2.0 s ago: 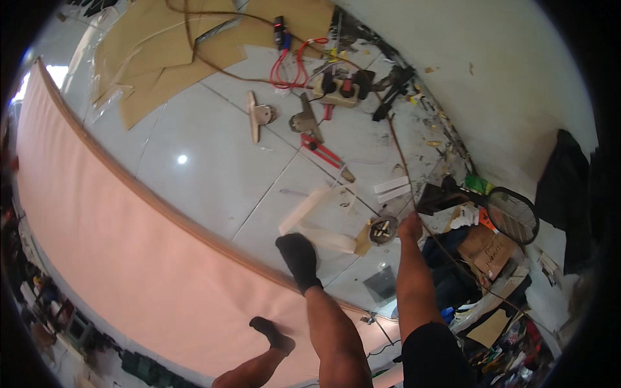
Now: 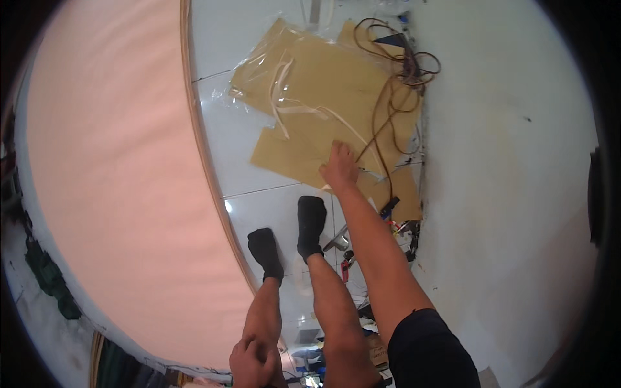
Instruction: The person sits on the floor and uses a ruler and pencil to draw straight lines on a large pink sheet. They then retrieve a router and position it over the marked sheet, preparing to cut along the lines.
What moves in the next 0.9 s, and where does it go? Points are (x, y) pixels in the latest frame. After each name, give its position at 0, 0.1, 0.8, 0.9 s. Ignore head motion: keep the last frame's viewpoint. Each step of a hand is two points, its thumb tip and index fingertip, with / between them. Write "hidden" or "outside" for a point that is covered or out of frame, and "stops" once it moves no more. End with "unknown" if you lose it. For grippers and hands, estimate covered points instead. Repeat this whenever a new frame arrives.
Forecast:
left hand: (272, 356)/(261, 346) (272, 352)/(261, 343) (300, 350)/(290, 345) (301, 350)/(291, 345)
right hand: (321, 174)/(329, 158) (322, 162)/(329, 136) (368, 152)/(371, 139) (367, 153)/(372, 141)

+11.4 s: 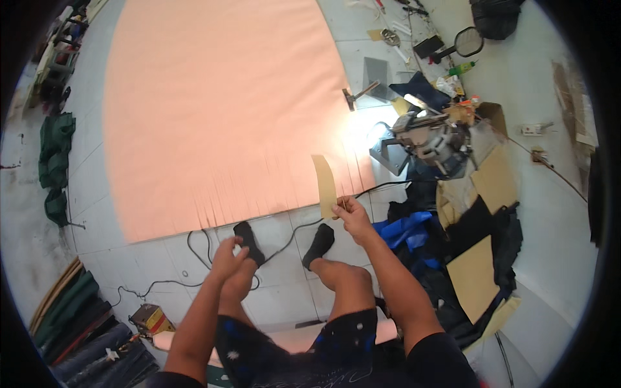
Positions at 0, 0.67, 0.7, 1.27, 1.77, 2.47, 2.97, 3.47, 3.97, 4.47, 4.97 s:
tan cardboard ruler strip: (325, 186) (299, 166) stops
thin pencil: (344, 204) (317, 191) (317, 191) (316, 192) (315, 192) (314, 191) (319, 153) (301, 134) (299, 136) hidden hidden
left hand: (247, 258)/(241, 249) (292, 164)/(285, 143) (293, 164)/(286, 143) (295, 165)/(289, 142) (295, 166)/(288, 140) (296, 171)/(291, 142) stops
right hand: (331, 210)/(332, 209) (308, 196)/(312, 194) (308, 196)/(311, 194) (309, 195)/(313, 192) (308, 196)/(314, 192) (308, 196)/(313, 193) (318, 150)/(318, 152) (299, 135)/(299, 132) (298, 136)/(296, 133) (297, 146)/(296, 141) (306, 183)/(304, 180)

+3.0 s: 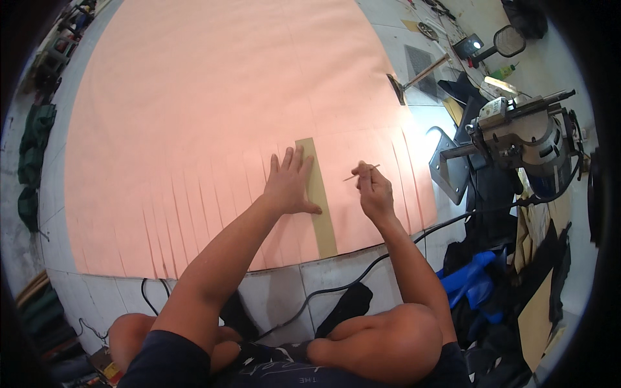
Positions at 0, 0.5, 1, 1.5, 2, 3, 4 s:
thin pencil: (361, 173) (330, 139) (325, 143) hidden hidden (326, 141) (362, 254)
right hand: (360, 166)/(356, 172) (326, 140)/(324, 136) (323, 142)/(320, 139) (321, 159)/(319, 152) (334, 227)/(332, 221) (323, 142)/(321, 138) (357, 247)/(357, 239)

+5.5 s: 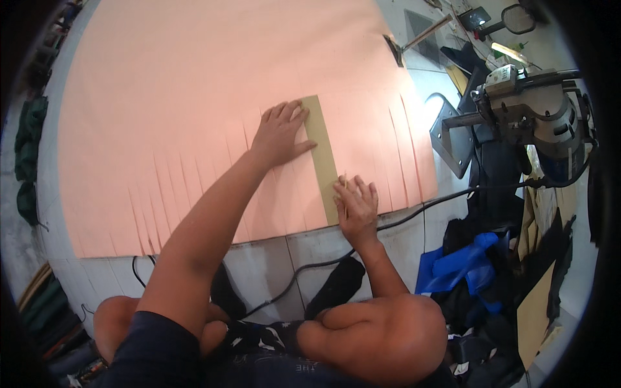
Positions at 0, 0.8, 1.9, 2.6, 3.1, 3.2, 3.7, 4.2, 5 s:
thin pencil: (345, 186) (347, 199) (333, 104) hidden hidden hidden (329, 102) (331, 142) hidden
left hand: (313, 146)/(303, 109) (315, 155)/(305, 110) (320, 177)/(312, 114) stops
right hand: (339, 200)/(338, 183) (336, 211)/(337, 195) (330, 105)/(327, 98) (332, 149)/(330, 144) (358, 207)/(357, 201) (353, 159)/(352, 153) (327, 103)/(324, 100) (330, 144)/(329, 139) (340, 183)/(338, 176)

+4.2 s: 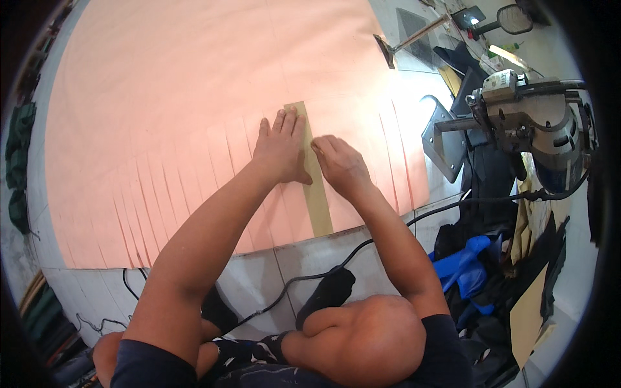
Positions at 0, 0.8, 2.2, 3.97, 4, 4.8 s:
tan cardboard ruler strip: (310, 169) (310, 169) (309, 169) (335, 166) (336, 166) (285, 175)
thin pencil: (318, 148) hidden (342, 233) (362, 231) (360, 231) (308, 230)
left hand: (305, 182)/(298, 116) (305, 180)/(298, 114) (303, 180)/(296, 114) (272, 163)/(270, 135) (273, 167)/(271, 140) (290, 208)/(280, 163)
right hand: (318, 151)/(317, 145) (329, 191)/(326, 184) (339, 230)/(337, 224) (352, 222)/(352, 210) (351, 225)/(350, 214) (308, 230)/(306, 214)

